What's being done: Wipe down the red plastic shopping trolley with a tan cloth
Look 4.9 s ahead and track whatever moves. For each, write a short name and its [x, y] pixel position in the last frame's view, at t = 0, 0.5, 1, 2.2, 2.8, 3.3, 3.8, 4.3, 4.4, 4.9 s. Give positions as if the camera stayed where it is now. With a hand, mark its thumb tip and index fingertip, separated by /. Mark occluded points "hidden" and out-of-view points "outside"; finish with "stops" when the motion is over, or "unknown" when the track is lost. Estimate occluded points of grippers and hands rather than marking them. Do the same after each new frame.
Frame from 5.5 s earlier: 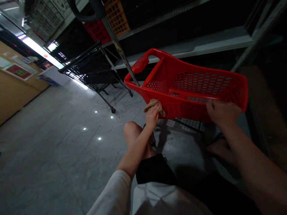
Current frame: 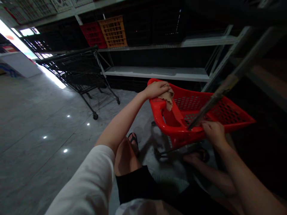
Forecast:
red plastic shopping trolley: [195, 112] [176, 113] [173, 106] [171, 107] [174, 107] [172, 103] [181, 110] [195, 112] stops
tan cloth: [168, 97] [169, 108] [184, 109] [155, 108] [169, 120] [159, 114] [150, 108] [205, 130] hidden hidden
left hand: [170, 87]/[167, 91] [168, 101]/[165, 102] [183, 110]/[182, 105] [148, 110]/[153, 105] [157, 120]/[163, 116] [195, 116]/[198, 114] [150, 105]/[154, 104] [222, 143]/[225, 127] [227, 145]/[235, 132] [161, 112]/[168, 113]

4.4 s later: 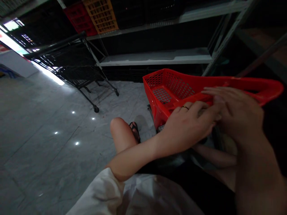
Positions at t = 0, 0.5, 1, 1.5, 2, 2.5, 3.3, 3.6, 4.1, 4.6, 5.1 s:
red plastic shopping trolley: [186, 93] [188, 95] [180, 90] [168, 87] [168, 89] [167, 90] [172, 92] [173, 89] [176, 90] [184, 93] [189, 89]
left hand: [212, 121]/[222, 108] [155, 98]/[161, 98] [173, 97]/[181, 101] [170, 91]/[175, 95] [159, 93]/[164, 95] [179, 99]/[183, 94] [177, 101]/[177, 102] [167, 97]/[167, 97] [167, 97]/[166, 97] [151, 104]/[150, 104] [165, 102]/[163, 102]
right hand: [217, 97]/[206, 94] [207, 94]/[201, 93] [206, 84]/[199, 87] [184, 96]/[185, 102] [202, 91]/[206, 98] [220, 90]/[209, 103] [208, 94]/[213, 101] [205, 90]/[213, 94] [210, 85]/[214, 89] [231, 79]/[220, 85] [174, 100]/[174, 104]

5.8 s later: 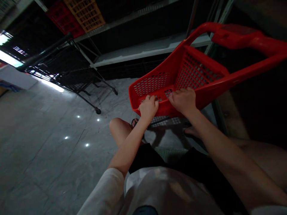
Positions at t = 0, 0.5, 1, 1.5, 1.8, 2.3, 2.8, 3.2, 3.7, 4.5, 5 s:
red plastic shopping trolley: [184, 78] [182, 80] [181, 75] [187, 76] [186, 73] [187, 77] [187, 71] [182, 70] [172, 72] [165, 72] [164, 74]
left hand: [155, 101]/[154, 101] [144, 106]/[146, 107] [162, 108]/[162, 107] [171, 113]/[170, 110] [158, 101]/[157, 102] [171, 107]/[169, 108] [166, 100]/[165, 100] [182, 103]/[177, 105] [173, 107]/[170, 108] [182, 105]/[175, 104] [159, 103]/[158, 105]
right hand: [172, 93]/[172, 97] [173, 95]/[174, 99] [185, 88]/[187, 89] [202, 83]/[204, 84] [195, 82]/[198, 82] [175, 115]/[179, 118] [182, 105]/[186, 109] [189, 102]/[194, 105] [183, 100]/[188, 104] [177, 98]/[182, 103] [176, 99]/[180, 104]

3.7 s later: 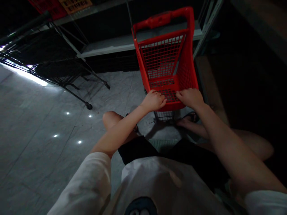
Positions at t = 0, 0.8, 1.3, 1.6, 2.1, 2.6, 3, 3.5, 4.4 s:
red plastic shopping trolley: [166, 64] [159, 64] [158, 66] [159, 65] [160, 67] [160, 71] [155, 75] [146, 78] [143, 75]
tan cloth: hidden hidden hidden hidden [147, 101] [151, 97] [143, 95] [131, 93] hidden
left hand: [167, 100]/[163, 101] [175, 98]/[168, 97] [153, 96]/[152, 98] [160, 96]/[159, 99] [154, 90]/[150, 93] [154, 84]/[152, 90] [162, 95]/[159, 99] [130, 80]/[128, 85] [137, 79]/[136, 82]
right hand: [176, 93]/[181, 97] [170, 91]/[175, 96] [169, 92]/[173, 97] [171, 91]/[175, 96] [171, 94]/[175, 99] [177, 93]/[179, 98] [169, 106]/[169, 111] [174, 100]/[172, 105] [177, 91]/[176, 96]

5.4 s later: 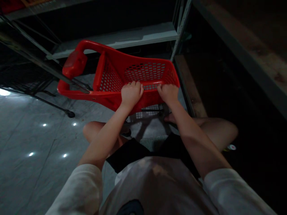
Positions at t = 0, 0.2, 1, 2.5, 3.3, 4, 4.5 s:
red plastic shopping trolley: [128, 78] [130, 83] [135, 83] [131, 82] [135, 84] [133, 81] [129, 81]
tan cloth: hidden hidden [132, 99] hidden [101, 96] [135, 94] [140, 95]
left hand: [141, 86]/[139, 88] [139, 91]/[137, 94] [155, 91]/[148, 95] [139, 92]/[136, 93] [103, 96]/[106, 95] [136, 104]/[143, 104] [145, 102]/[150, 100]
right hand: [160, 85]/[163, 90] [164, 85]/[167, 90] [167, 90]/[169, 94] [160, 91]/[163, 95] [164, 91]/[167, 94] [164, 91]/[166, 94] [160, 92]/[158, 95]

